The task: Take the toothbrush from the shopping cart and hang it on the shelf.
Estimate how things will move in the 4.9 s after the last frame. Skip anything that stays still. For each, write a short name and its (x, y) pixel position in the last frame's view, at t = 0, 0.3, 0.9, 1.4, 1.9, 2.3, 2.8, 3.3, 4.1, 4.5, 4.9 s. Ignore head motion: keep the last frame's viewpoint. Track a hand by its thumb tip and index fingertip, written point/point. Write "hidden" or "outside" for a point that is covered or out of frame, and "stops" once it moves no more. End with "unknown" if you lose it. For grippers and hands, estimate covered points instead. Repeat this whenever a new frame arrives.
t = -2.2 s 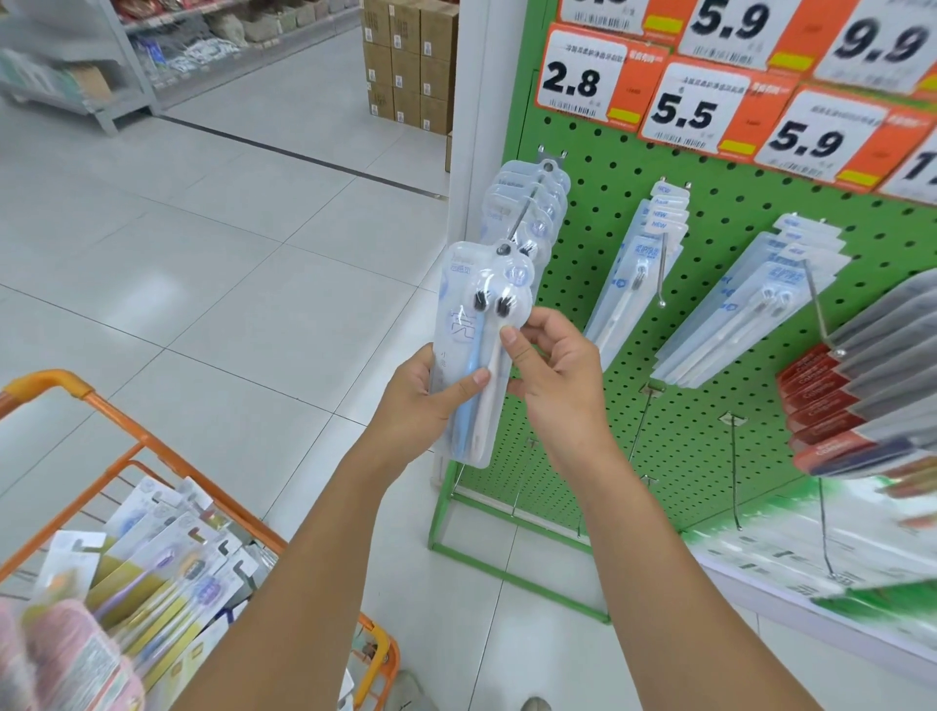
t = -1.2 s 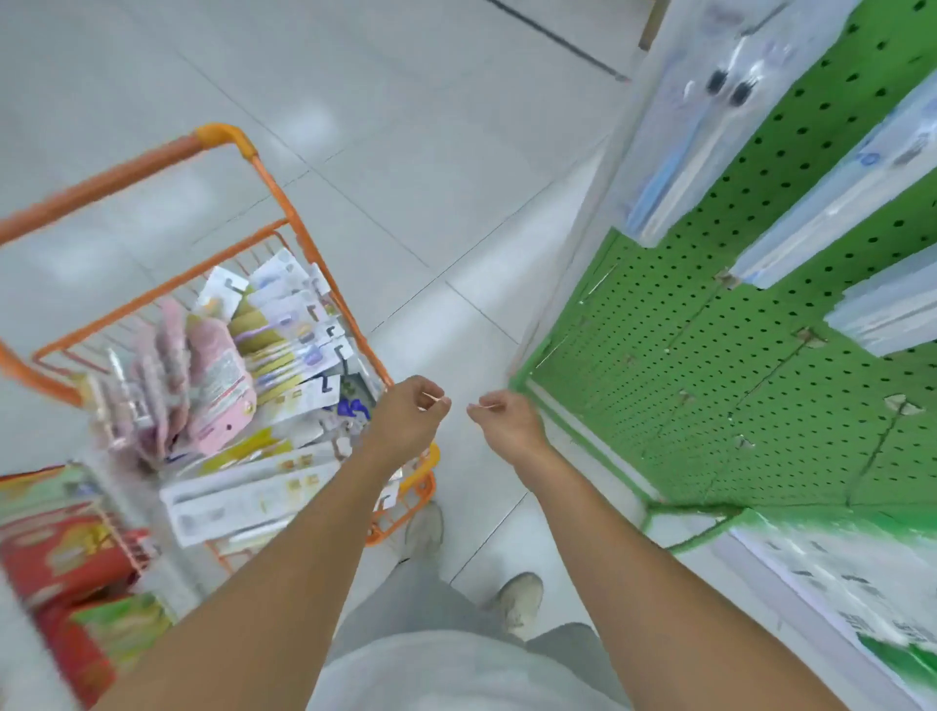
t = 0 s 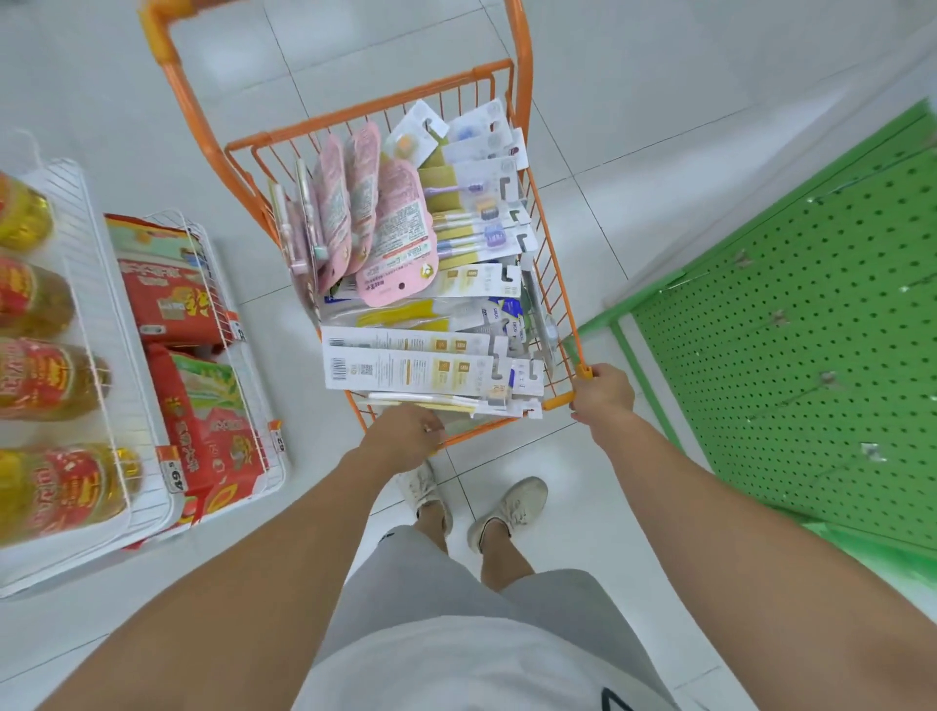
orange shopping cart: (410, 249) (411, 291) (538, 388) stops
pink children's toothbrush pack: (398, 235) (398, 235) (378, 262) (391, 272) (510, 328) (865, 645) outside outside (912, 618) outside outside
pink children's toothbrush pack: (290, 235) (290, 235) (205, 247) (68, 186) (285, 299) outside outside outside outside outside outside
left hand: (441, 428)/(438, 435) (435, 441)/(430, 453) (345, 334)/(305, 313) (192, 221)/(181, 253) (422, 241)/(408, 251) (767, 579)/(794, 576) outside outside outside outside outside
right hand: (585, 380)/(576, 383) (565, 368)/(581, 364) (418, 290)/(446, 281) (456, 266)/(455, 279) (571, 379)/(547, 329) (936, 661)/(819, 676) outside outside outside outside outside

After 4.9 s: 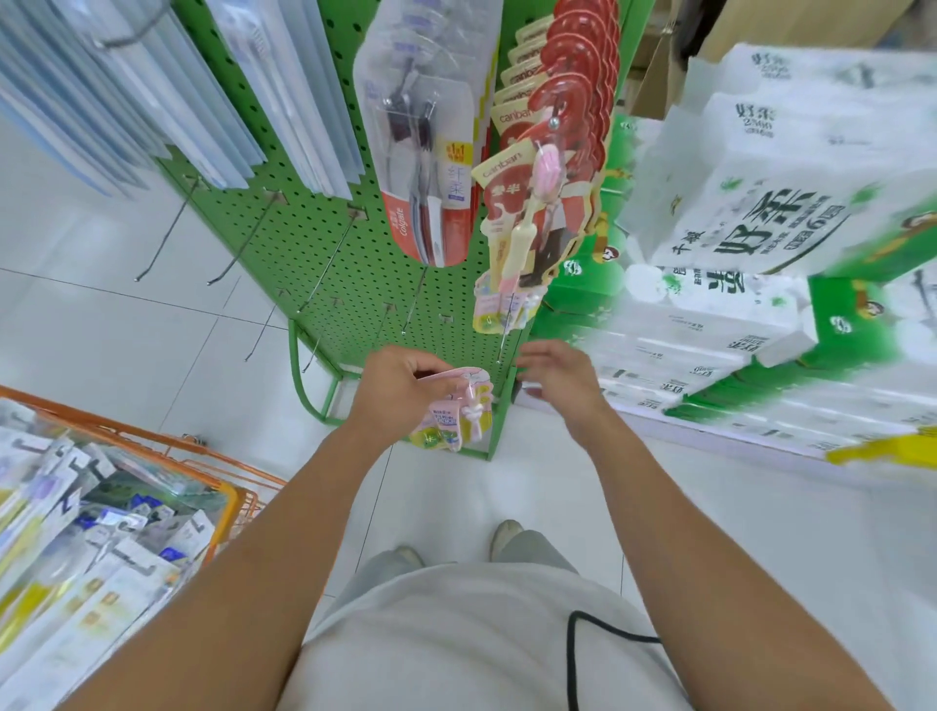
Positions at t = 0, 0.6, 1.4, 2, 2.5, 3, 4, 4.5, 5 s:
pink children's toothbrush pack: (454, 409) (485, 402) (500, 361) (501, 305) stops
pink children's toothbrush pack: outside outside outside outside outside outside outside (62, 534) (510, 533)
pink children's toothbrush pack: outside outside outside outside outside outside outside (16, 622) (367, 536)
left hand: (464, 382)/(464, 380) (468, 405)/(442, 368) (456, 401)/(442, 381) (360, 444)/(347, 433) outside outside outside outside (330, 485)/(321, 526)
right hand: (525, 375)/(518, 356) (506, 403)/(503, 385) (519, 361)/(521, 359) (470, 432)/(474, 440) (22, 594)/(23, 593) outside outside outside/(37, 518) (496, 501)/(527, 541)

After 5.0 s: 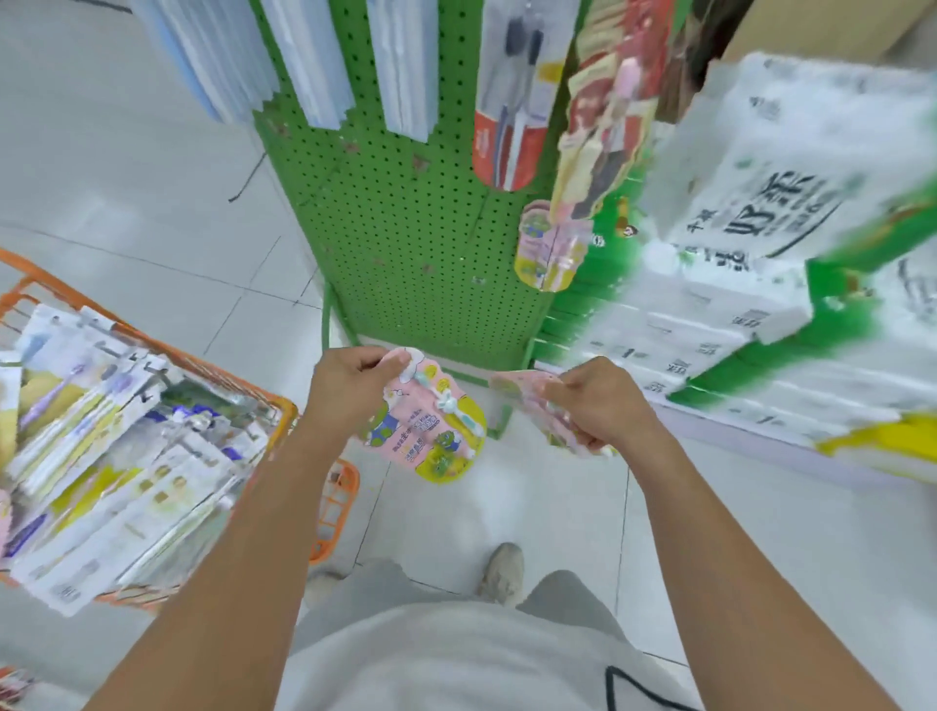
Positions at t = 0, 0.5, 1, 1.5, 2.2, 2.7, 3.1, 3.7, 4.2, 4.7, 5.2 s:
pink children's toothbrush pack: (553, 410) (544, 356) (526, 320) (546, 252) stops
pink children's toothbrush pack: (425, 418) (460, 375) (446, 353) (472, 334) (520, 337) (525, 349) (529, 329) (529, 317) (534, 264) stops
left hand: (407, 354)/(401, 382) (444, 317)/(431, 349) (436, 301)/(434, 317) (478, 285)/(471, 298) (540, 292)/(528, 300) (554, 306)/(541, 311) (500, 300)/(497, 287) (480, 314)/(481, 308) (427, 345)/(427, 341) (137, 427)/(134, 426) (4, 531)/outside
right hand: (542, 382)/(569, 411) (567, 336)/(587, 360) (556, 304)/(572, 318) (572, 237)/(583, 260) (526, 332)/(529, 327) (542, 315)/(551, 334) (564, 300)/(567, 315) (560, 294)/(561, 310) (576, 269)/(573, 294) (167, 417)/(170, 412) outside/(4, 480)

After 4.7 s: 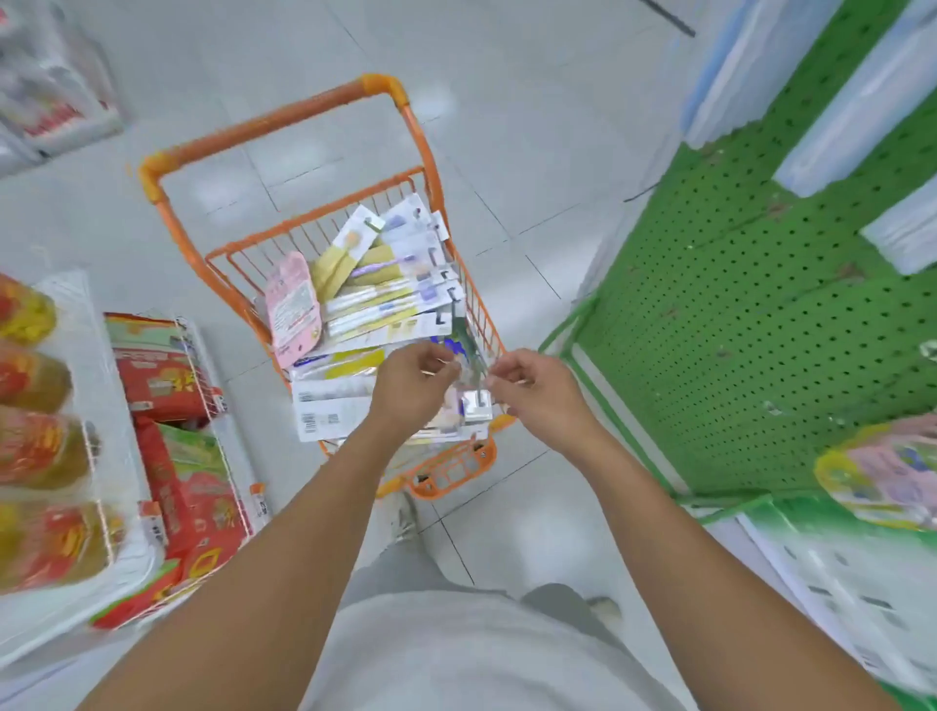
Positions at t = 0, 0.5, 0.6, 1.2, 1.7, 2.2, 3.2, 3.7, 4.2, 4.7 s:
pink children's toothbrush pack: (293, 308) (299, 305) (298, 306) (308, 295) (504, 367) (735, 551) (823, 508) (867, 491) stops
left hand: (454, 365)/(453, 363) (319, 357)/(289, 327) (313, 360)/(291, 334) (253, 295)/(257, 283) (462, 300)/(471, 302) (787, 508)/(768, 506) (857, 525)/(834, 480) (730, 486)/(715, 466) (440, 409)/(434, 405) (351, 362)/(339, 333)
right hand: (487, 383)/(491, 379) (316, 316)/(341, 321) (310, 320)/(325, 334) (308, 268)/(309, 274) (531, 312)/(524, 310) (867, 574)/(863, 571) outside outside (479, 420)/(489, 407) (432, 358)/(468, 330)

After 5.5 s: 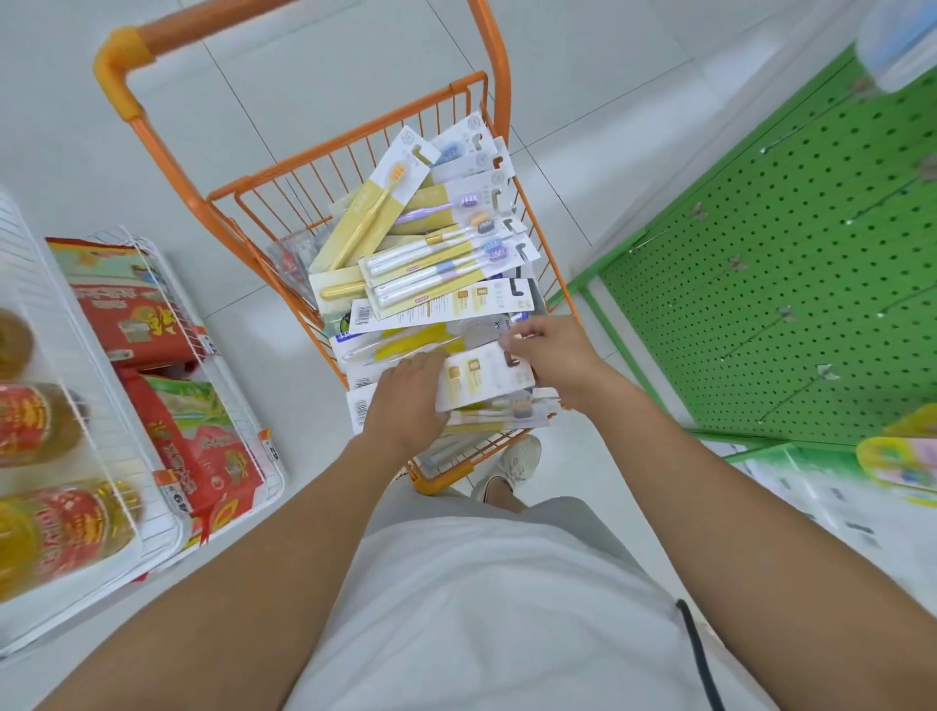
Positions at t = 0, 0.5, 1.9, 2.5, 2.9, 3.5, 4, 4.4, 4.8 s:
yellow-white twin toothbrush pack: (461, 378) (385, 365) (800, 461) (782, 432) (778, 412) (827, 447) (805, 439) (849, 409) (873, 391)
yellow-white twin toothbrush pack: (476, 409) (468, 374) (901, 539) (849, 450) (911, 379) (918, 351) stops
left hand: (451, 409)/(447, 353) (411, 360)/(419, 357) (875, 508)/(859, 485) (860, 443)/(842, 449) (852, 426)/(830, 433) (901, 460)/(906, 455) (814, 421)/(827, 427) (775, 411)/(766, 414) (719, 432)/(717, 433)
right hand: (507, 338)/(507, 352) (507, 364)/(519, 361) outside/(919, 490) (911, 440)/(916, 437) outside/(897, 415) (903, 467)/(881, 463) (874, 463)/(850, 458) (915, 436)/(899, 435) unknown

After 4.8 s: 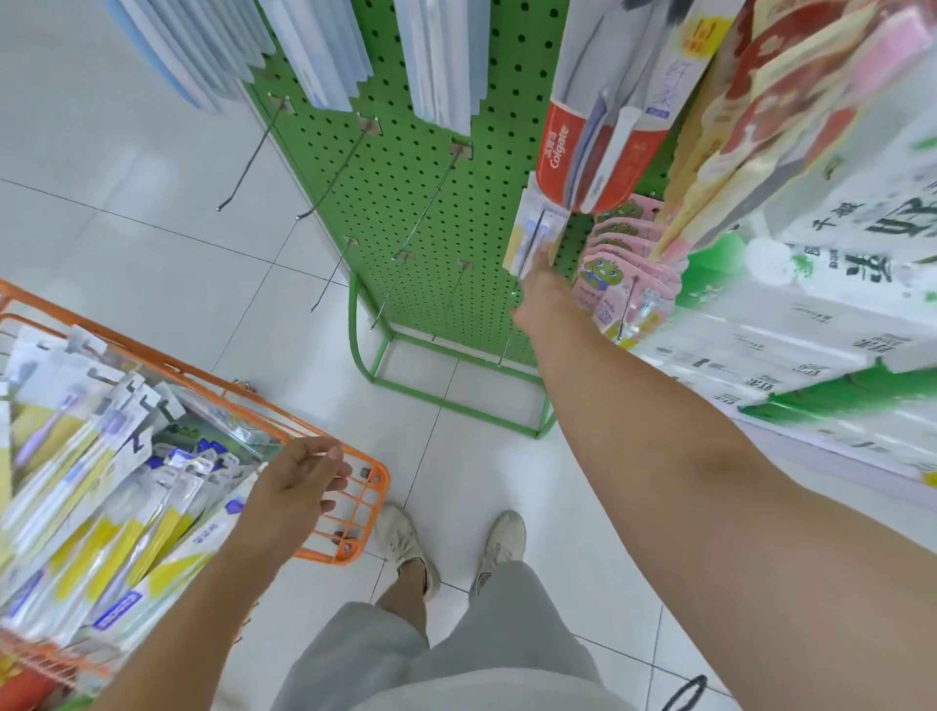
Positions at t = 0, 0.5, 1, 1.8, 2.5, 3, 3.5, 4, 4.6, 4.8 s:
yellow-white twin toothbrush pack: (532, 281) (543, 242) stops
yellow-white twin toothbrush pack: (95, 491) (95, 491) (96, 506) outside outside (319, 408) (420, 377) (389, 378) (384, 390) (410, 386)
yellow-white twin toothbrush pack: (76, 469) (76, 469) (76, 469) (78, 462) outside (357, 452) (484, 415) (491, 358) (530, 266) (527, 260)
left hand: (334, 448)/(341, 448) (186, 518)/(185, 521) outside outside outside (331, 449)/(329, 410) (455, 398)/(442, 375) (410, 355)/(407, 359) (408, 367)/(404, 373) (433, 363)/(435, 366)

